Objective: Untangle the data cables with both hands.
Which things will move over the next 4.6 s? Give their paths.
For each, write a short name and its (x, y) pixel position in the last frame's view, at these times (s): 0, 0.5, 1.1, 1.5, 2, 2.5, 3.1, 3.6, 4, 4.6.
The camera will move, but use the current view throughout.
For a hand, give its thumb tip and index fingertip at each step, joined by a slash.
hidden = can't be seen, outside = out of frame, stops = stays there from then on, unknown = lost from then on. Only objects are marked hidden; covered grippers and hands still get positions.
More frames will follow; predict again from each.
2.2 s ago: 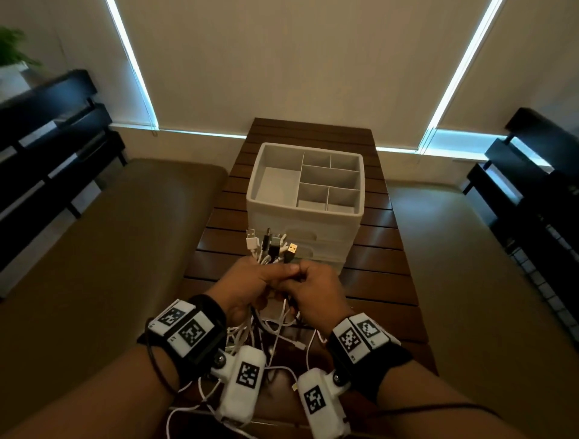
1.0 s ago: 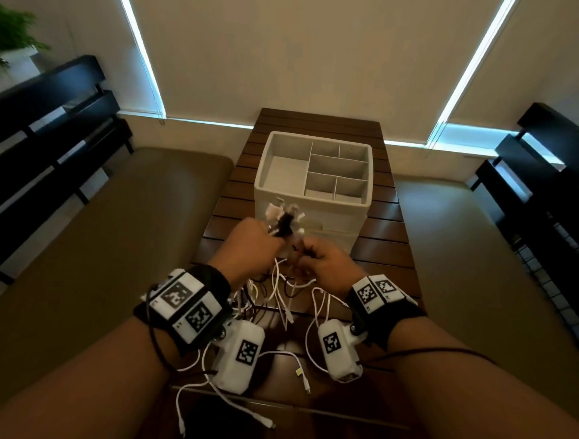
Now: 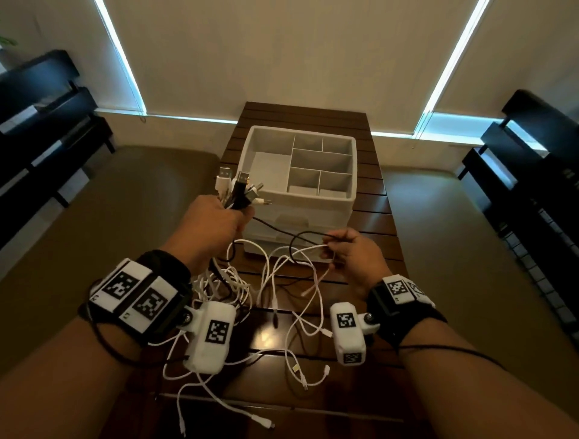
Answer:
bundle of white and black data cables: (237, 276) (233, 275) (226, 273) (222, 263) (245, 279) (251, 281) (229, 274) stops
left hand: (252, 207)/(245, 220) (255, 216)/(252, 224) (249, 205)/(252, 206) (261, 181)/(242, 195) (269, 218)/(261, 234) (281, 222)/(275, 229) (236, 212)/(235, 213) (263, 217)/(252, 227) (264, 209)/(256, 218) (270, 205)/(259, 210)
right hand: (331, 247)/(326, 239) (308, 264)/(322, 269) (284, 258)/(284, 264) (293, 259)/(302, 266) (294, 251)/(297, 246) (297, 256)/(280, 245) (294, 261)/(289, 264) (308, 273)/(296, 269) (282, 279)/(282, 254) (293, 245)/(292, 253)

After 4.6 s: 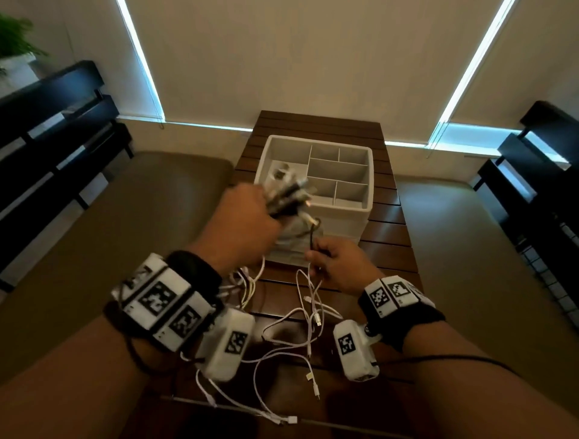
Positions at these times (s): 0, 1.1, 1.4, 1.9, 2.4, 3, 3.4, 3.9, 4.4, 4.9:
bundle of white and black data cables: (249, 279) (244, 280) (237, 278) (241, 284) (262, 294) (242, 301) (238, 311) (238, 307) (249, 295) (269, 299)
left hand: (290, 214)/(279, 219) (269, 228)/(262, 233) (260, 231)/(253, 233) (264, 222)/(252, 204) (293, 235)/(280, 240) (265, 274)/(260, 274) (247, 297)/(243, 290) (258, 276)/(262, 276) (275, 250)/(271, 244) (304, 248)/(308, 252)
right hand: (310, 254)/(308, 262) (313, 265)/(319, 265) (318, 266)/(309, 248) (315, 257)/(319, 272) (301, 264)/(302, 264) (316, 280)/(306, 261) (340, 301)/(334, 303) (310, 354)/(317, 355) (335, 247)/(344, 247) (323, 233)/(323, 238)

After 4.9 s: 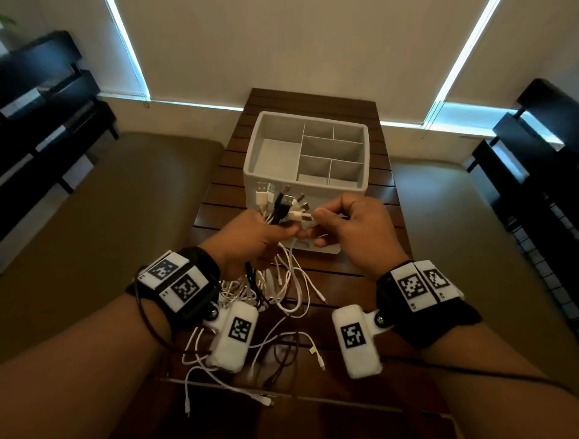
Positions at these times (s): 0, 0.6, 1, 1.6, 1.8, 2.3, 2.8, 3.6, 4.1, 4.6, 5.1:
bundle of white and black data cables: (262, 281) (273, 279) (265, 288) (246, 268) (239, 268) (248, 279) (228, 277) (226, 281) (236, 277) (245, 277) (243, 279)
left hand: (298, 228)/(301, 233) (305, 222)/(305, 230) (293, 208)/(291, 232) (267, 175)/(261, 199) (278, 191)/(271, 194) (287, 220)/(279, 230) (248, 196)/(240, 212) (256, 233)/(235, 248) (247, 209)/(231, 222) (265, 207)/(271, 232) (268, 205)/(260, 232)
right hand: (317, 213)/(318, 218) (318, 198)/(317, 203) (281, 251)/(276, 253) (295, 280)/(296, 288) (309, 271)/(313, 281) (317, 235)/(318, 243) (306, 356)/(299, 361) (272, 297)/(275, 292) (300, 255)/(294, 250) (274, 290)/(278, 289) (257, 301)/(260, 296)

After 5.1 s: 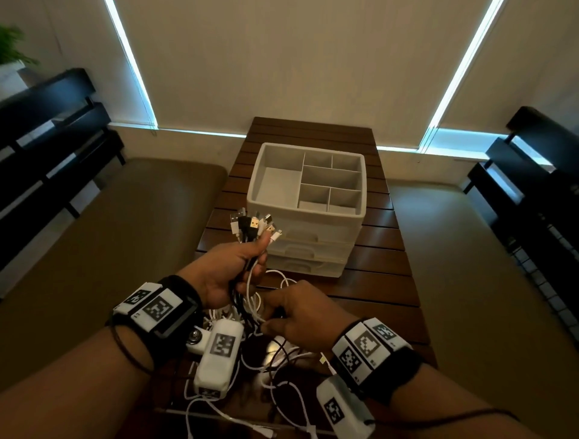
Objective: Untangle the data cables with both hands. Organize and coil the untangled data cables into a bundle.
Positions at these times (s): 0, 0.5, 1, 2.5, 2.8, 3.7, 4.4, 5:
bundle of white and black data cables: (246, 306) (229, 294) (258, 308) (228, 273) (229, 277) (316, 220) (384, 124) (338, 184)
left hand: (271, 233)/(263, 260) (264, 231)/(251, 236) (304, 253)/(291, 263) (239, 174)/(228, 191) (269, 211)/(263, 214) (327, 45)/(330, 102) outside outside
right hand: (260, 328)/(263, 323) (322, 304)/(324, 306) (308, 262)/(310, 268) (345, 330)/(344, 287) (350, 278)/(356, 248) (310, 177)/(316, 177) (352, 173)/(355, 182) (342, 271)/(346, 223)

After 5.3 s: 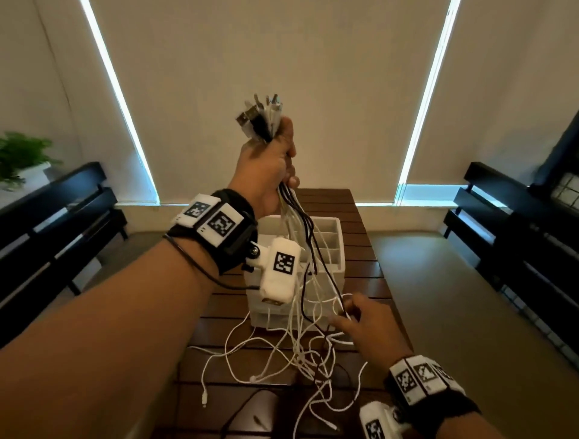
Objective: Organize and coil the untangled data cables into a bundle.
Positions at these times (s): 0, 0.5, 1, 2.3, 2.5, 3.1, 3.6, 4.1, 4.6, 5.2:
bundle of white and black data cables: (303, 258) (279, 278) (255, 276) (302, 298) (303, 298) (271, 318) (265, 291) (283, 297) (269, 297) (262, 325)
left hand: (292, 120)/(291, 149) (272, 149)/(268, 170) (246, 134)/(247, 152) (306, 215)/(295, 233) (283, 197)/(268, 229) (288, 232)/(279, 243) (218, 178)/(208, 200) (291, 215)/(286, 233) (247, 200)/(234, 220) (290, 314)/(274, 293)
right hand: (328, 317)/(341, 315) (371, 307)/(367, 314) (370, 356)/(367, 358) (284, 303)/(299, 309) (291, 307)/(305, 313) (307, 340)/(312, 334) (306, 342)/(311, 334) (259, 292)/(267, 298) (290, 326)/(298, 333) (285, 318)/(289, 317)

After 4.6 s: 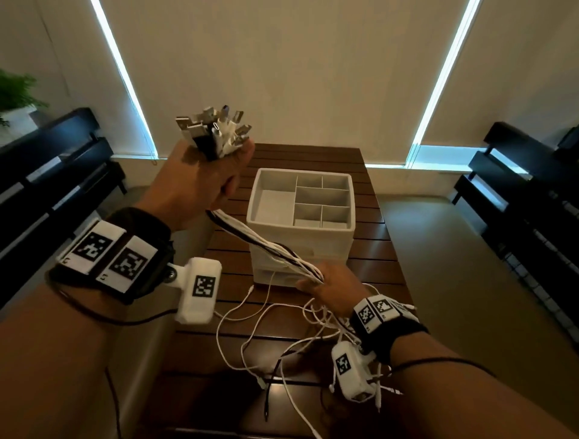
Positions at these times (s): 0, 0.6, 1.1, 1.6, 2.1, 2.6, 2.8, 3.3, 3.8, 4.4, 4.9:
bundle of white and black data cables: (276, 252) (267, 281) (282, 266) (275, 204) (258, 175) (258, 186) (255, 208) (246, 244) (215, 266) (195, 275) (215, 258)
left hand: (254, 137)/(238, 161) (298, 270)/(281, 248) (268, 265)/(276, 254) (260, 181)/(255, 158) (243, 135)/(225, 133) (238, 153)/(224, 144) (236, 184)/(235, 152) (225, 237)/(226, 221) (197, 270)/(194, 259) (181, 279)/(176, 274) (203, 259)/(201, 247)
right hand: (296, 283)/(304, 290) (291, 274)/(295, 273) (300, 289)/(302, 281) (309, 285)/(311, 284) (304, 262)/(302, 267) (295, 265)/(302, 278) (297, 295)/(311, 285) (288, 303)/(297, 302) (211, 310)/(218, 311) (188, 307)/(192, 297) (246, 324)/(239, 326)

